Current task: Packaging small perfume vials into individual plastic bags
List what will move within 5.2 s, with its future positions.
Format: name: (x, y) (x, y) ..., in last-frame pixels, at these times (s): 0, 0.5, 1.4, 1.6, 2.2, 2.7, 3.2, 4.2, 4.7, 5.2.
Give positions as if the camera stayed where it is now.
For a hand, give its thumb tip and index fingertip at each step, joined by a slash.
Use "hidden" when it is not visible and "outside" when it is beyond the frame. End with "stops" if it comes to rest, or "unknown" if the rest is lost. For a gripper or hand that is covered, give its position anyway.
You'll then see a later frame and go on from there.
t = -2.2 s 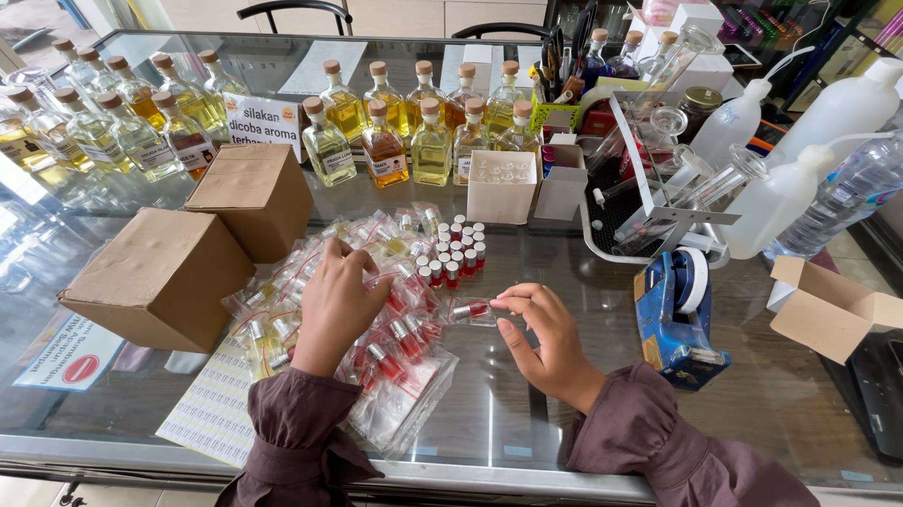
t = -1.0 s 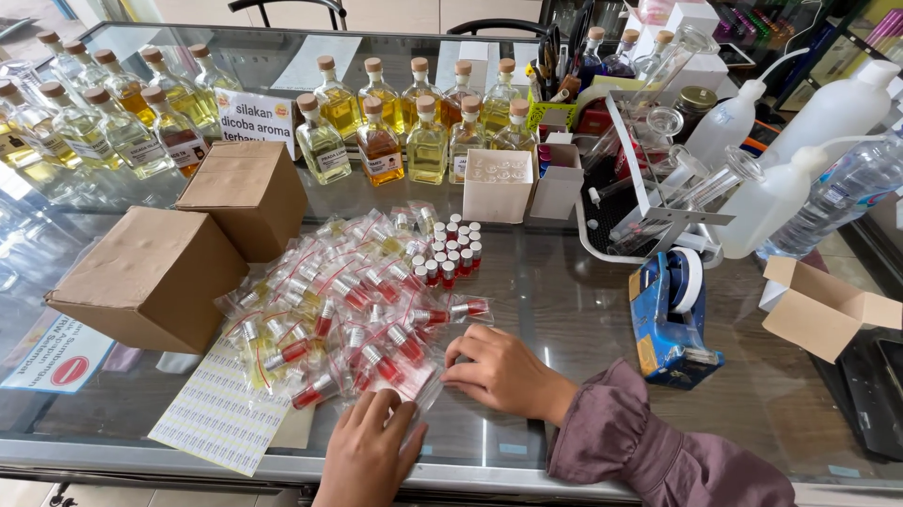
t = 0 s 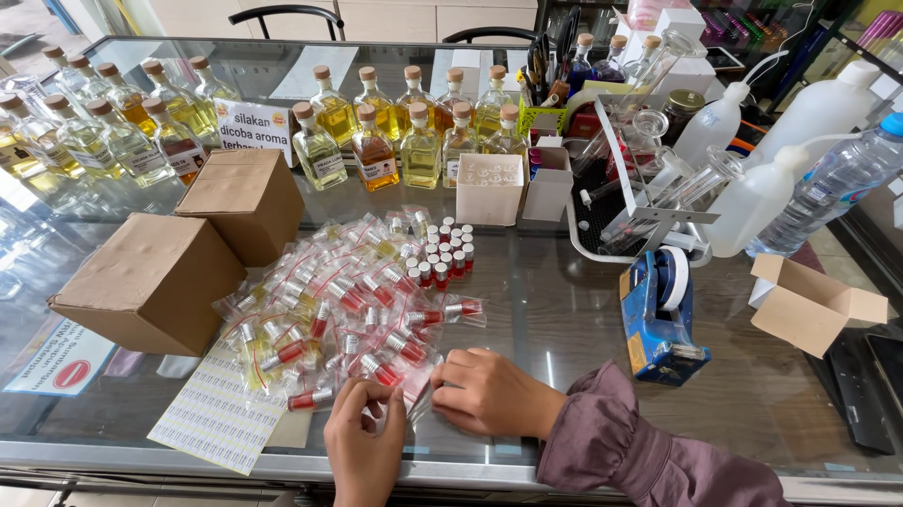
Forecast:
large clear plastic pack of zip bags: (402, 394) (393, 400) (389, 402) (388, 401) (376, 403) (378, 402) (374, 402) (372, 405) (391, 405) (422, 386)
stack of small zip bags: hidden hidden hidden hidden hidden hidden hidden hidden (430, 356) (535, 329)
left hand: (396, 392)/(395, 405) (383, 379)/(384, 388) (402, 407)/(394, 374) (394, 408)/(391, 369) (382, 399)/(384, 375) (382, 401)/(382, 376) (377, 406)/(379, 377) (381, 407)/(370, 373) (390, 403)/(382, 376) (437, 375)/(426, 347)
right hand: (432, 406)/(441, 401) (417, 392)/(411, 375) (401, 399)/(406, 392) (399, 389)/(407, 381) (408, 385)/(411, 383) (409, 381)/(412, 383) (409, 376)/(420, 386) (386, 396)/(394, 390) (447, 355)/(447, 350) (547, 334)/(554, 343)

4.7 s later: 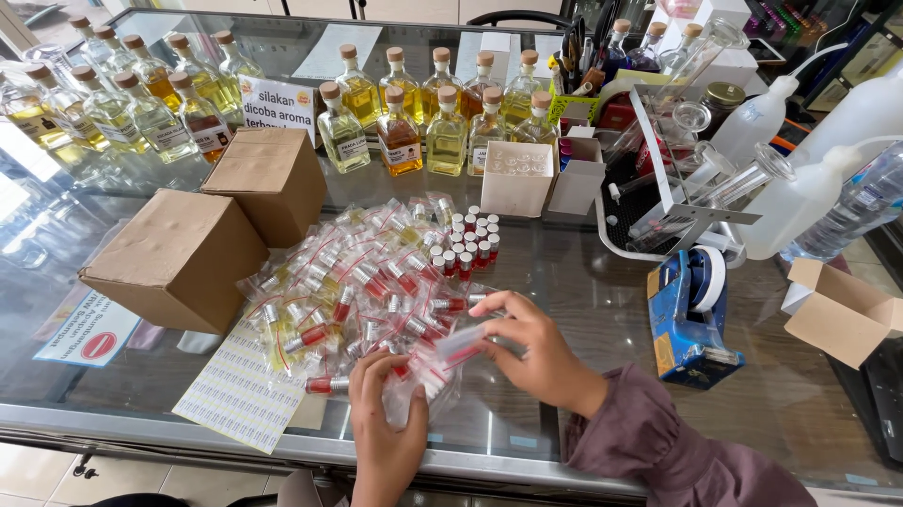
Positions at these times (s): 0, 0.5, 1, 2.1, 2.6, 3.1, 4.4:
large clear plastic pack of zip bags: (416, 392) (451, 374) hidden hidden hidden hidden hidden
stack of small zip bags: (460, 345) (568, 327) (580, 339) (590, 331) stops
left hand: (414, 389)/(407, 362) (464, 365)/(455, 336) (552, 328)/(543, 310) (550, 308)/(554, 307) (554, 309)/(547, 318) (557, 314)/(542, 324) (560, 352)/(571, 304)
right hand: (474, 344)/(473, 340) (570, 328)/(578, 338) (577, 330)/(580, 306) (565, 302)/(564, 305) (544, 330)/(560, 314) (552, 327)/(546, 317) (562, 319)/(572, 318)

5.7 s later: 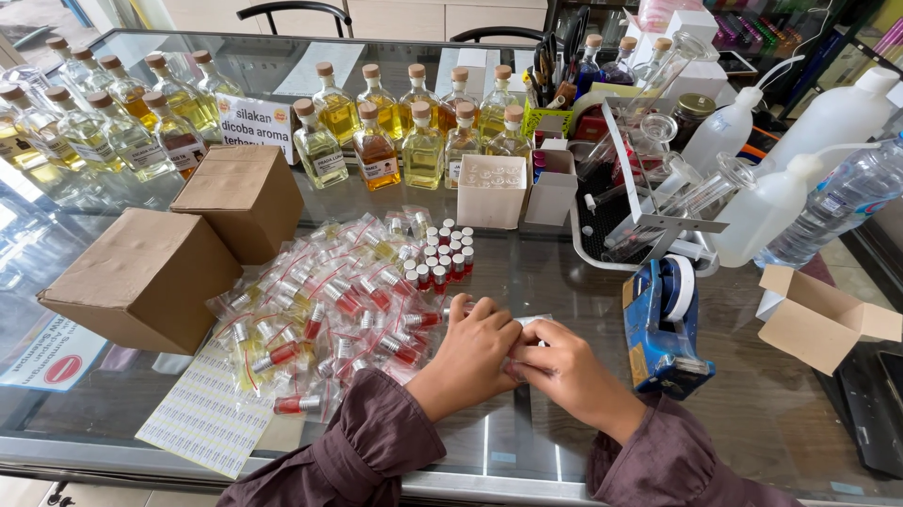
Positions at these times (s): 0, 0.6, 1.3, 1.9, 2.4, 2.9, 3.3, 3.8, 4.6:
small clear zip bag: (519, 352) (523, 348) (531, 391) (528, 370) (504, 318) (515, 323) (466, 315) (452, 352) hidden
red perfume vial with silver cap: hidden hidden hidden (460, 276) (534, 300) (519, 326) (463, 324) (452, 353) hidden
left hand: (515, 364)/(509, 347) (521, 368)/(505, 359) (542, 416)/(507, 387) (543, 400)/(518, 367) (524, 340)/(501, 326) (529, 335)/(528, 325) (479, 318)/(477, 288) (454, 345)/(436, 317) (507, 337)/(482, 346)
right hand: (510, 363)/(511, 367) (518, 357)/(522, 359) (449, 286)/(442, 259) (471, 279)/(474, 264) (547, 296)/(557, 281) (516, 317)/(525, 320) (558, 305)/(534, 294) (520, 307)/(519, 303) (526, 343)/(530, 351)

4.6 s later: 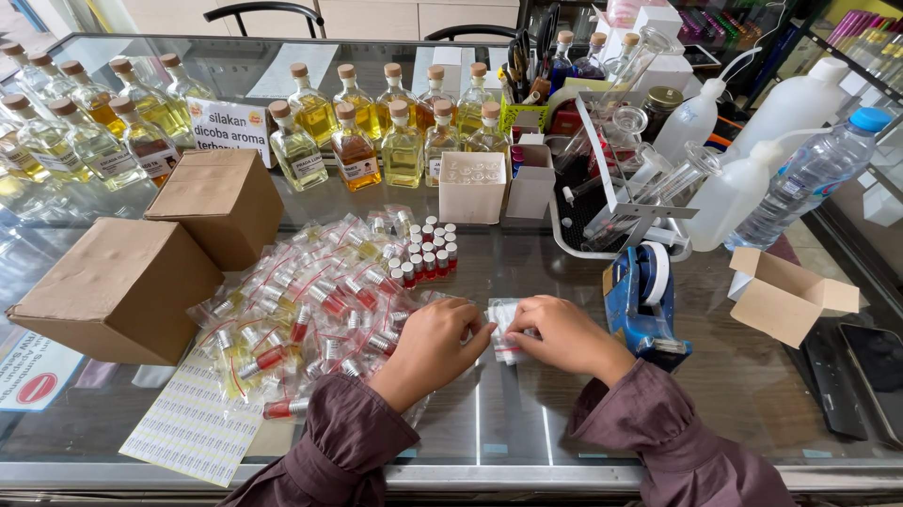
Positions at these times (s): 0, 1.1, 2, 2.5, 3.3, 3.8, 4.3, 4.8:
small clear zip bag: hidden (493, 307) (495, 320) (486, 333) (466, 335) (457, 304) (469, 320) (447, 303)
red perfume vial with silver cap: hidden hidden hidden hidden (395, 275) (493, 292) (474, 317) (449, 304)
left hand: (493, 329)/(469, 340) (484, 329)/(470, 342) (490, 345)/(489, 319) (498, 350)/(489, 325) (498, 342)/(484, 317) (481, 318)/(459, 299) (486, 329)/(473, 312) (423, 266)/(385, 285)
right hand: (511, 334)/(516, 342) (493, 319)/(495, 319) (489, 324)/(484, 327) (517, 278)/(514, 289) (411, 276)/(412, 262) (516, 293)/(523, 275) (478, 331)/(472, 315) (496, 308)/(485, 293)

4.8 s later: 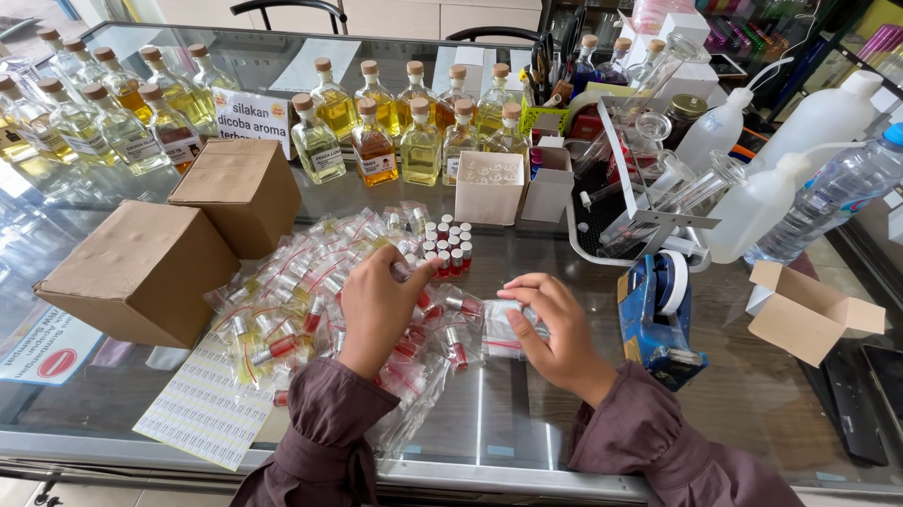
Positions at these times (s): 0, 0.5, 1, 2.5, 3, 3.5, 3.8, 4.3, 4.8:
small clear zip bag: hidden hidden (500, 307) (502, 318) (503, 319) (422, 273) (432, 275) (469, 291) (478, 297)
red perfume vial with silver cap: hidden hidden hidden hidden hidden (457, 260) (461, 263) (486, 280) (489, 287)
left hand: (438, 264)/(400, 281) (457, 298)/(429, 277) (497, 316)/(487, 317) (504, 358)/(514, 298) (514, 341)/(493, 329) (448, 270)/(435, 271) (458, 274)/(440, 265) (491, 306)/(468, 283) (493, 307)/(485, 283)
right hand: (511, 310)/(500, 295) (500, 346)/(509, 334) (508, 306)/(512, 323) (511, 322)/(507, 318) (523, 297)/(516, 305) (463, 265)/(458, 244) (458, 274)/(461, 260) (494, 285)/(504, 266) (494, 282)/(501, 280)

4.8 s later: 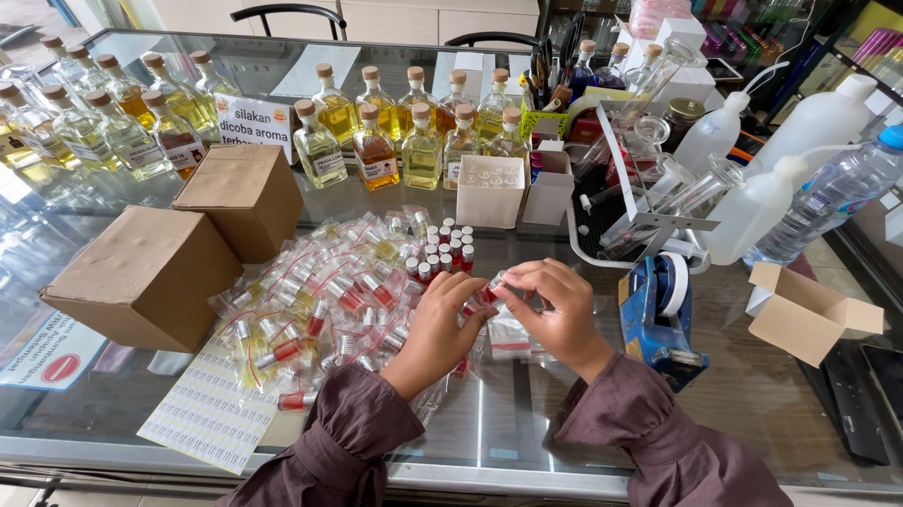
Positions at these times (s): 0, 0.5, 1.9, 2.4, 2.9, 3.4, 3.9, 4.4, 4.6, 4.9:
red perfume vial with silver cap: (492, 290) (474, 295) hidden hidden hidden hidden hidden hidden hidden hidden
small clear zip bag: hidden hidden hidden (503, 312) (499, 314) (496, 309) (503, 327) stops
left hand: (496, 310)/(488, 287) (493, 300)/(481, 288) (477, 307)/(473, 288) (500, 320)/(495, 319) (492, 318)/(493, 319) (488, 323)/(486, 328) (499, 328)/(493, 335) (493, 338)/(481, 342) (501, 344)/(487, 347) (503, 358)/(508, 294)
right hand: (497, 285)/(504, 283) (495, 301)/(485, 294) (505, 344)/(513, 339) (507, 303)/(514, 311) (508, 302)/(512, 315) (504, 306)/(505, 323) (505, 326)/(510, 344) (505, 324)/(515, 337) (499, 332)/(495, 330) (506, 324)/(510, 321)

